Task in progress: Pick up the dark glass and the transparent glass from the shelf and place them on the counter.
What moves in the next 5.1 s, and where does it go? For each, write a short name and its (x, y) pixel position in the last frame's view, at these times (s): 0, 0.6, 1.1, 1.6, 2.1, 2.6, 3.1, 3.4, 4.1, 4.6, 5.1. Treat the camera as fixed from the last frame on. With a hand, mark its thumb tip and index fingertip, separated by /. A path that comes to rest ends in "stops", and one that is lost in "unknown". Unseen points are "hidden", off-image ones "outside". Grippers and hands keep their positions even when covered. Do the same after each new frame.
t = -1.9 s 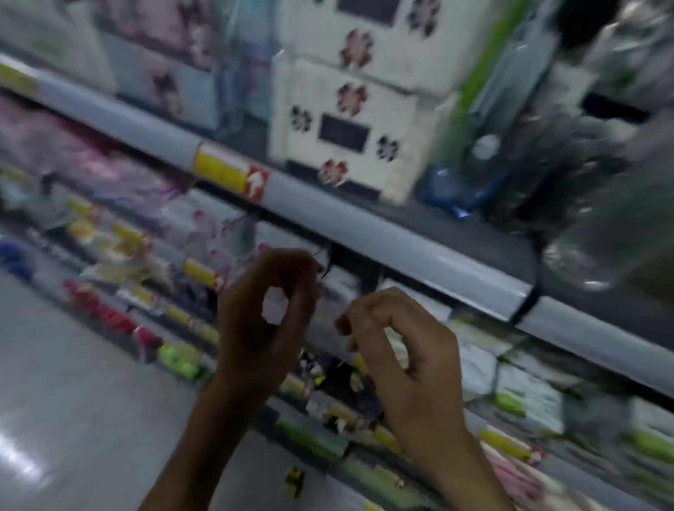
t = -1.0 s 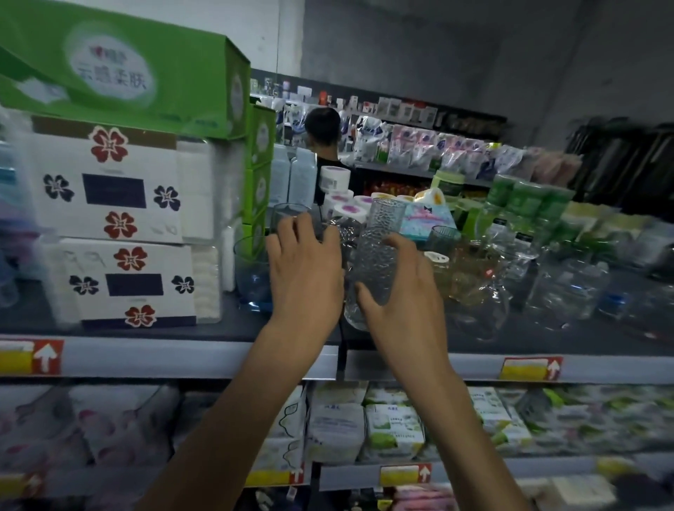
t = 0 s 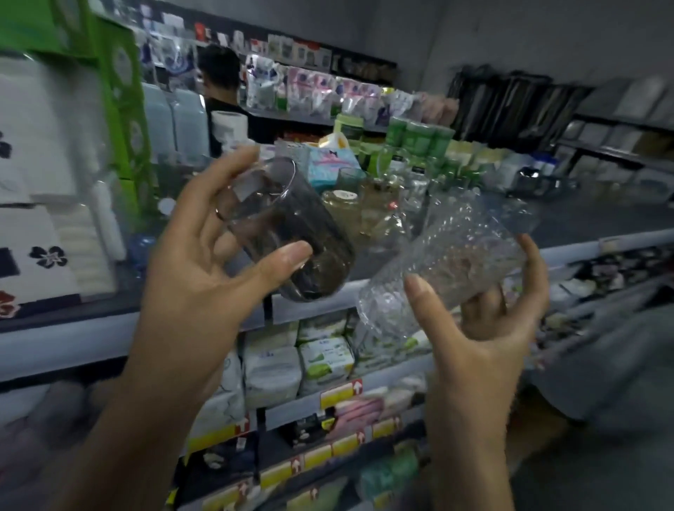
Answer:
dark smoky glass tumbler: (286, 230) (522, 280) (636, 254) (658, 211) (628, 207) (573, 189) (546, 191) stops
tall clear textured glass: (440, 271) (609, 310) (667, 285) (672, 235) (645, 211) (614, 197) (608, 200) (609, 203) (647, 196) (616, 192) (598, 192)
left hand: (313, 248)/(261, 158) (543, 283)/(507, 239) (660, 260)/(634, 230) outside/(659, 191) (639, 201)/(628, 201) (586, 189)/(566, 180) (560, 189)/(537, 182) (555, 192)/(533, 182) (652, 208)/(639, 185) (614, 203)/(607, 188) (610, 200)/(587, 188)
right hand: (415, 284)/(519, 232) (601, 301)/(628, 286) (666, 281)/outside outside (658, 209)/(662, 194) (625, 196)/(627, 183) (617, 200)/(616, 186) (616, 201)/(616, 187) (665, 194)/(653, 180) (625, 193)/(628, 179) (601, 193)/(598, 183)

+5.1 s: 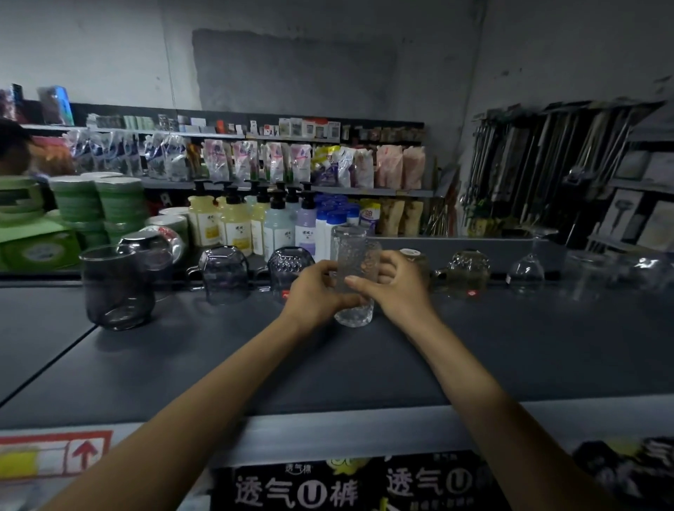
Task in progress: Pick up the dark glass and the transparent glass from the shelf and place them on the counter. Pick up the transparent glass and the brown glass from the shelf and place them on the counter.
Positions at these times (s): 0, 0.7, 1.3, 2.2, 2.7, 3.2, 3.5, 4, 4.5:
left hand: (369, 305)/(346, 273) (277, 363)/(270, 319) unknown
right hand: (351, 286)/(367, 262) (318, 344)/(332, 303) outside unknown

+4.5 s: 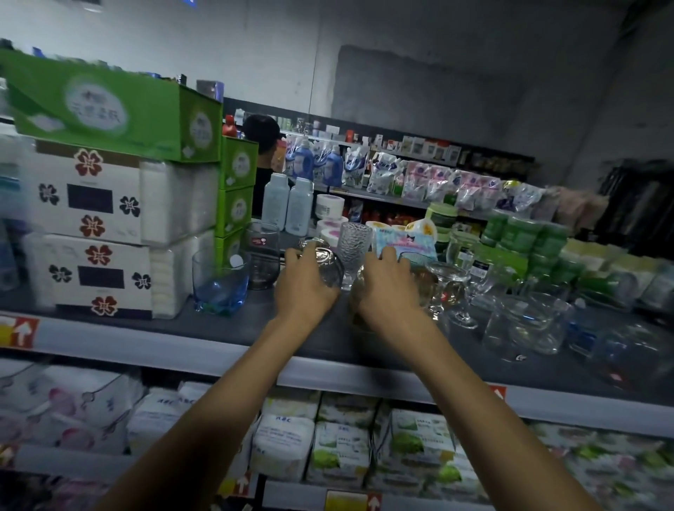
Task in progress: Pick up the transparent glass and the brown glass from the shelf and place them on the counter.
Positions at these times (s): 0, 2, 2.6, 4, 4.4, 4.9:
transparent glass mug: (322, 269) outside outside outside outside outside
brown glass tumbler: (374, 295) outside outside outside outside outside
left hand: (341, 287)/(321, 246) outside outside outside outside outside
right hand: (364, 294)/(370, 269) outside outside outside outside outside

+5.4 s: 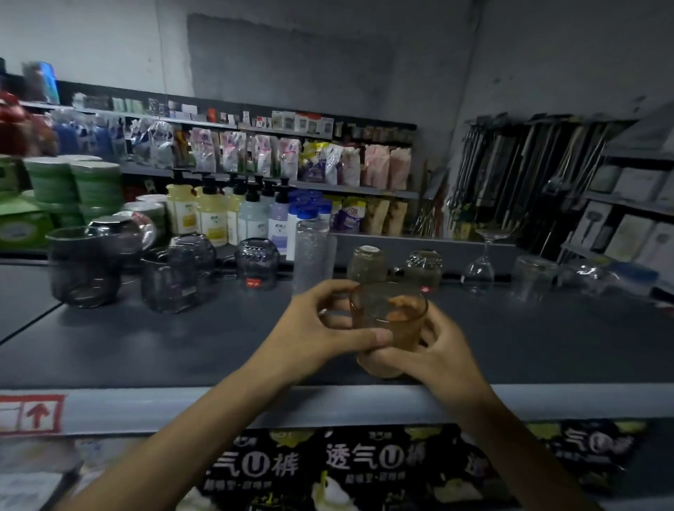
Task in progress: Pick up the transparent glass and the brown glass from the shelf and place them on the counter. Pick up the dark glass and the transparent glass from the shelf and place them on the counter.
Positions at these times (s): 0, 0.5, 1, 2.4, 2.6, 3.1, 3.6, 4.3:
brown glass tumbler: (388, 328) (396, 290) (388, 289) hidden hidden hidden hidden hidden
left hand: (379, 342)/(364, 294) (413, 297)/(380, 263) (401, 293)/(371, 263) outside unknown
right hand: (369, 366)/(388, 310) (393, 313)/(410, 279) (386, 312)/(400, 281) outside outside unknown

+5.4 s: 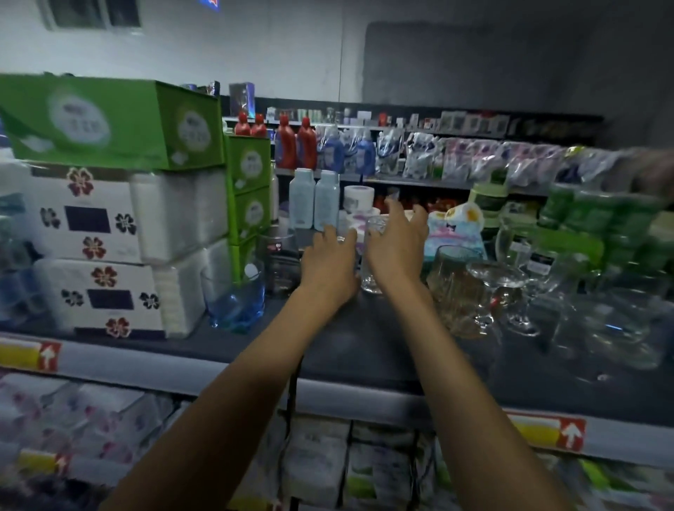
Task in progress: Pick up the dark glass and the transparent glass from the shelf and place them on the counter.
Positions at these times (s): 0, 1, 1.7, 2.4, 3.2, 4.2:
dark ribbed glass mug with red sticker: (335, 251) (341, 172) (141, 324) outside hidden outside
tall clear textured glass: (376, 253) (387, 213) (352, 304) hidden hidden outside
left hand: (357, 274)/(350, 236) (364, 197)/(331, 131) (145, 334)/(162, 295) outside unknown
right hand: (374, 234)/(386, 209) (371, 219)/(386, 207) (353, 295)/(426, 224) unknown

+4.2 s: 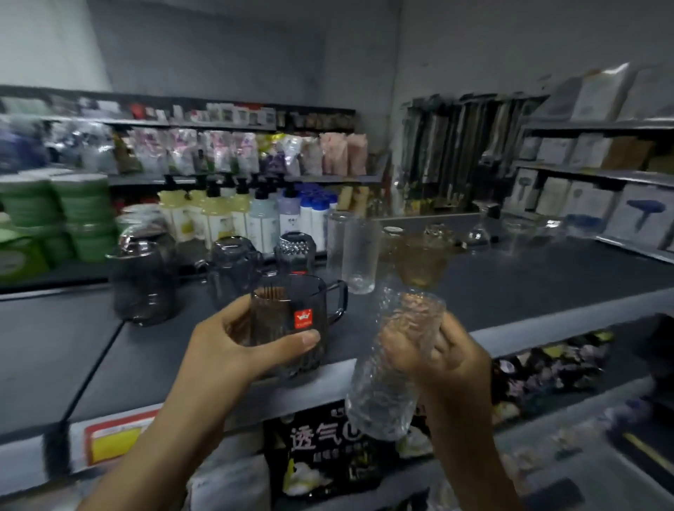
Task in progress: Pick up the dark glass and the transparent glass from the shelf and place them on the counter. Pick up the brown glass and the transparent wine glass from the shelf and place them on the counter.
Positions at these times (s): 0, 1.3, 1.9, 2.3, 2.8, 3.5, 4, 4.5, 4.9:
dark ribbed glass mug with red sticker: (290, 322) (309, 266) (313, 273) (313, 273) (313, 273) (313, 273) hidden hidden hidden
tall clear textured glass: (395, 363) (404, 316) (423, 290) (418, 271) (398, 275) (394, 279) (401, 320) hidden hidden
left hand: (324, 351)/(301, 304) (339, 279)/(293, 259) (361, 311)/(339, 270) (419, 308)/(401, 262) (404, 295)/(382, 265) (397, 298)/(366, 276) outside unknown
right hand: (384, 342)/(389, 321) (441, 300)/(424, 292) (415, 281)/(419, 245) (412, 267)/(422, 229) (390, 271)/(401, 240) (403, 286)/(418, 252) outside outside unknown

